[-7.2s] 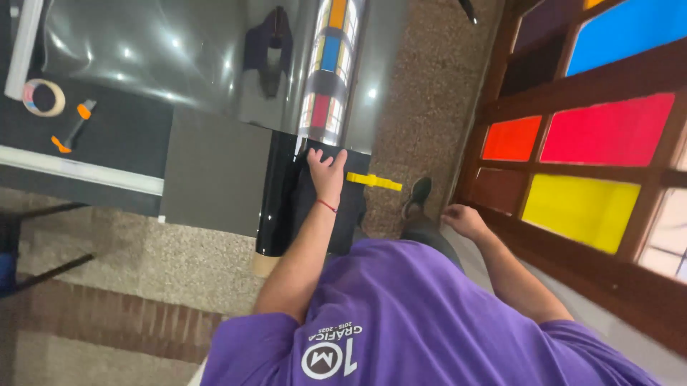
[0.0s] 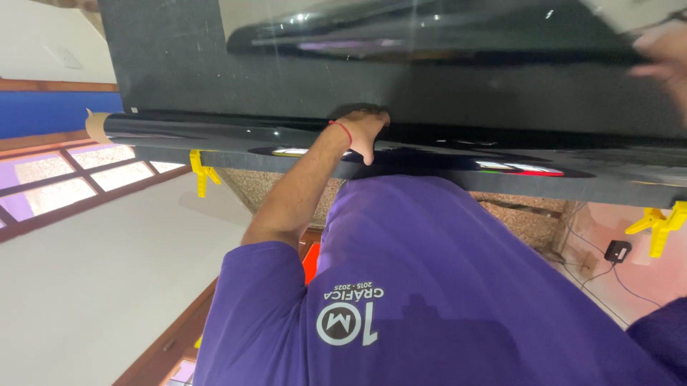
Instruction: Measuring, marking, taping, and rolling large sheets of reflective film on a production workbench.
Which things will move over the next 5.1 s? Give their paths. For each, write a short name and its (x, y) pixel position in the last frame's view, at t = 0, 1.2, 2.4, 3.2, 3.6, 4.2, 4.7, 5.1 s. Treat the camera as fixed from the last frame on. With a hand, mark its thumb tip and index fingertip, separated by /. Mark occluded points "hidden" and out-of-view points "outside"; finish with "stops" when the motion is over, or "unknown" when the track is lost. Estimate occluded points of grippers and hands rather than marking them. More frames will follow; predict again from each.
large reflective film sheet: (429, 30) (435, 68) (401, 79) (409, 47) (419, 45) (421, 48) (423, 53) (426, 53)
black film roll on cardboard core: (376, 145) (149, 127) stops
left hand: (364, 164)/(383, 129) (408, 213)/(406, 159) (287, 179)/(272, 150) (395, 12)/outside outside outside outside outside
right hand: (648, 74)/(642, 46) (512, 207)/(501, 200) outside/(685, 194) (617, 183)/(594, 174) (595, 177)/(581, 166) (626, 153)/(602, 153) (628, 158)/(596, 155) (581, 184)/(572, 164)

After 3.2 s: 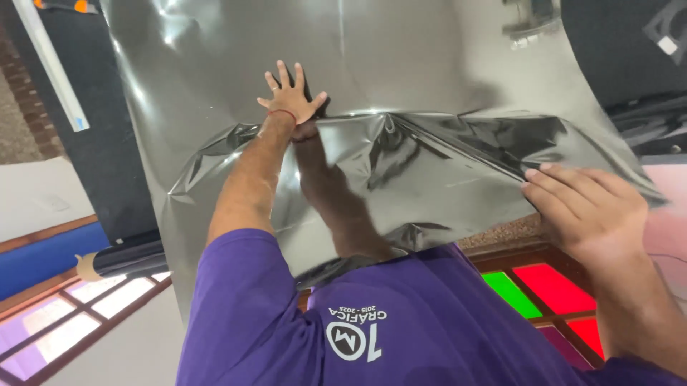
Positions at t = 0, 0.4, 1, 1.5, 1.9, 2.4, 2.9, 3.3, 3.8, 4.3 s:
large reflective film sheet: (354, 107) (359, 98) (356, 95) (359, 97) (363, 96) (367, 103) (365, 127) outside stops
left hand: (326, 94)/(297, 66) (324, 78)/(291, 44) (330, 57)/(293, 27) (332, 49)/(295, 19) (332, 45)/(295, 16) (333, 49)/(292, 17) (334, 212)/(318, 187) (294, 282)/(286, 276) (251, 321)/(253, 320) (163, 284)/(168, 280)
right hand: (544, 194)/(525, 189) (527, 191)/(514, 183) (540, 166)/(524, 169) (550, 164)/(527, 167) (533, 188)/(517, 175) (519, 205)/(509, 181) (462, 231)/(439, 191) (374, 246)/(352, 220) (245, 321)/(231, 306) (140, 261)/(134, 245)

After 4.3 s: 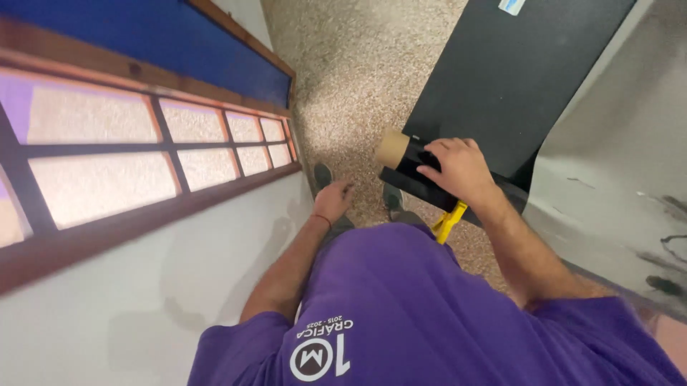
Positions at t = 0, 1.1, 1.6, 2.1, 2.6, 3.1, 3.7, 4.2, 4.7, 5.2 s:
large reflective film sheet: (623, 172) (623, 172) (623, 172) (623, 172) (623, 172) (623, 172) (623, 172) (623, 172) outside outside
left hand: (352, 190)/(350, 187) (355, 4)/(361, 4) outside outside outside outside outside outside outside outside
right hand: (422, 169)/(427, 149) (406, 99)/(422, 99) outside outside outside outside outside outside outside outside

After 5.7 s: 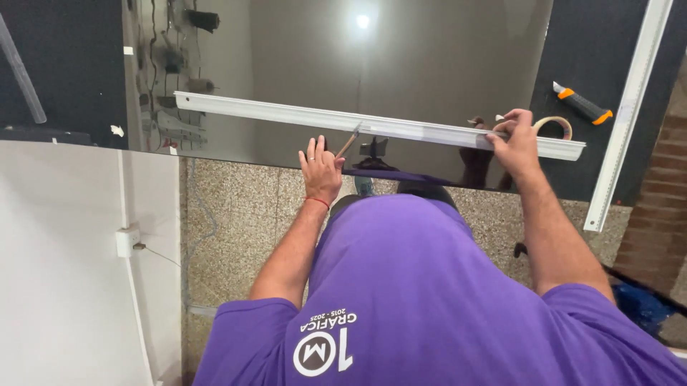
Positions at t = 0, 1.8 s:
right hand: (487, 137)/(506, 116) outside

